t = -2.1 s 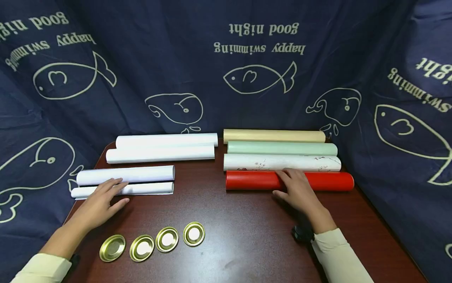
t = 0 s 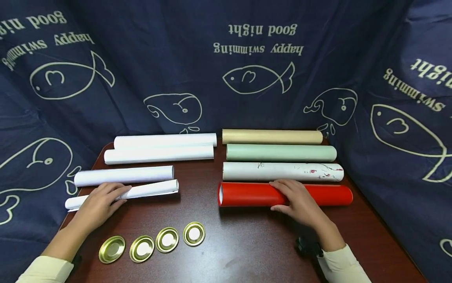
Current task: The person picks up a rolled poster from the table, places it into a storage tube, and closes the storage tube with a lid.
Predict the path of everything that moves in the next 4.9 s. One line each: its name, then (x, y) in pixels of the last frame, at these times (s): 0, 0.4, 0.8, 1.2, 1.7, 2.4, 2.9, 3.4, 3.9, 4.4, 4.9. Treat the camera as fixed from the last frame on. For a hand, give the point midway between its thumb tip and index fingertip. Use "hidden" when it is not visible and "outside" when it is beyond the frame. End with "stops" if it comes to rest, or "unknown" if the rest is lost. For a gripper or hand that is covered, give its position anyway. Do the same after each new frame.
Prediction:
red storage tube: (285, 195) (283, 196) (282, 198) (282, 199) (279, 200) (272, 201) (272, 203) (272, 203) (272, 203) (269, 204) (266, 204)
thin white rolled poster: (122, 194) (136, 198) (150, 202) (164, 199) (182, 200) (195, 209) (192, 210) (196, 209) (196, 210) (192, 210) hidden
left hand: (134, 194) (144, 200) (159, 204) (177, 200) (199, 203) (207, 210) (170, 218) (182, 214) (195, 213) (187, 215) (195, 215)
right hand: (275, 197) (274, 199) (274, 202) (273, 202) (270, 204) (262, 205) (262, 206) (262, 206) (261, 207) (259, 207) (256, 207)

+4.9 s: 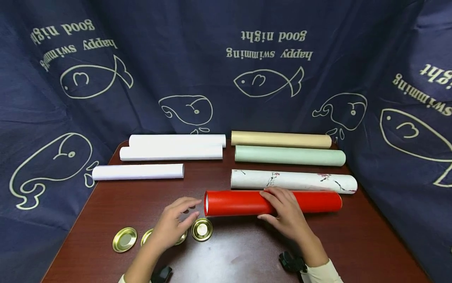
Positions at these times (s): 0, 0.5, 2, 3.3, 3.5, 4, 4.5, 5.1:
red storage tube: (273, 203) (277, 204) (275, 211) (300, 199) (299, 197) (296, 191) (292, 192) (292, 192)
white floral storage tube: (293, 182) (293, 182) (293, 182) (293, 182) (293, 182) (293, 182) (293, 182) (289, 167)
gold metal lid: (202, 230) (203, 230) (206, 209) (231, 194) stops
left hand: (205, 210) (211, 232) (214, 210) (179, 209) (174, 207) (168, 203) (161, 189) (146, 172)
right hand: (264, 205) (266, 206) (264, 210) (286, 202) (286, 199) (286, 194) (288, 179) (278, 167)

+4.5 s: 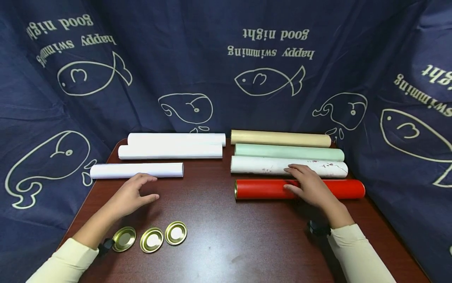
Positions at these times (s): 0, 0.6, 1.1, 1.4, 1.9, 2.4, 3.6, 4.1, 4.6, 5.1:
white floral storage tube: (289, 167) (292, 167) (288, 165) (286, 164) (283, 164) (283, 164) (308, 183) (299, 189) (292, 186) (287, 192)
lavender-white rolled poster: (136, 171) (137, 171) (137, 171) (137, 171) (137, 171) (137, 173) (133, 180) (142, 177) (152, 181) (162, 190)
left hand: (160, 188) (145, 171) (142, 169) (142, 170) (143, 172) (144, 171) (145, 179) (154, 178) (161, 182) (172, 193)
right hand: (289, 179) (278, 167) (276, 166) (275, 165) (273, 166) (272, 166) (279, 174) (274, 178) (271, 181) (268, 188)

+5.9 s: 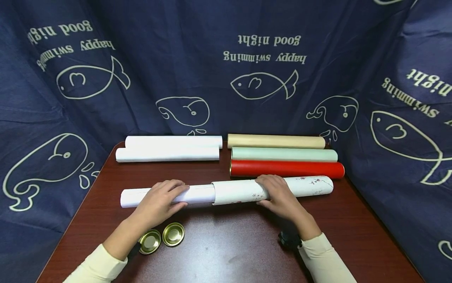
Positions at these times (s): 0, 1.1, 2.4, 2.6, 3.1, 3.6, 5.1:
white floral storage tube: (273, 189) (271, 191) (270, 192) (270, 192) (267, 195) stops
lavender-white rolled poster: (178, 196) (198, 197) (199, 200) (198, 199) (204, 203) hidden hidden
gold metal lid: (173, 234) (173, 234) (173, 234) (173, 234) (173, 234) (173, 234) (189, 211)
left hand: (192, 196) (197, 200) (205, 202) (194, 203) (209, 208) (203, 211) (201, 213)
right hand: (261, 193) (257, 195) (256, 197) (256, 197) (254, 199) stops

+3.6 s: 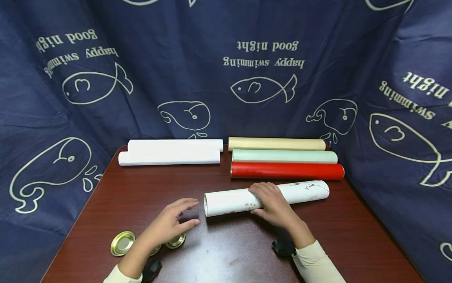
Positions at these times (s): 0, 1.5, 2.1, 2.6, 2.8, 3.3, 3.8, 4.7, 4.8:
white floral storage tube: (267, 197) (266, 198) (268, 197) (269, 197) (270, 196) (280, 192) (292, 186) stops
gold metal lid: (175, 238) (190, 213) (204, 203) (205, 199) (206, 196) (231, 181) stops
left hand: (203, 213) (201, 215) (213, 203) (214, 200) (215, 197) (205, 194) (175, 179) (163, 158) (163, 159)
right hand: (254, 202) (253, 204) (255, 203) (255, 202) (256, 201) (265, 195) (275, 189) (285, 165) (285, 160)

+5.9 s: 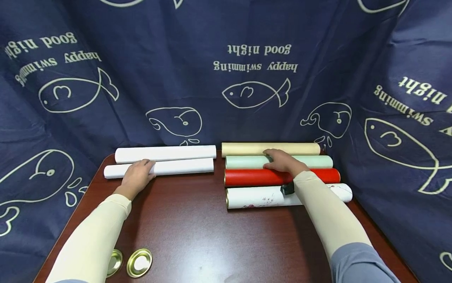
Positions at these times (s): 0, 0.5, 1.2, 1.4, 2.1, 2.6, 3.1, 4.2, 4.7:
mint green storage tube: (279, 163) (278, 163) (275, 157) (277, 153) (289, 187) (280, 193) (279, 201) (278, 207) (276, 210)
long white rolled poster: (159, 168) (159, 170) (159, 171) (159, 172) (151, 180) (136, 197) (131, 208) (141, 217) (172, 219)
left hand: (158, 169) (157, 171) (157, 173) (157, 173) (150, 181) (134, 200) (129, 211) (157, 216) (185, 218)
right hand: (267, 159) (266, 161) (262, 156) (261, 152) (270, 181) (267, 190) (267, 201) (265, 209) (261, 212)

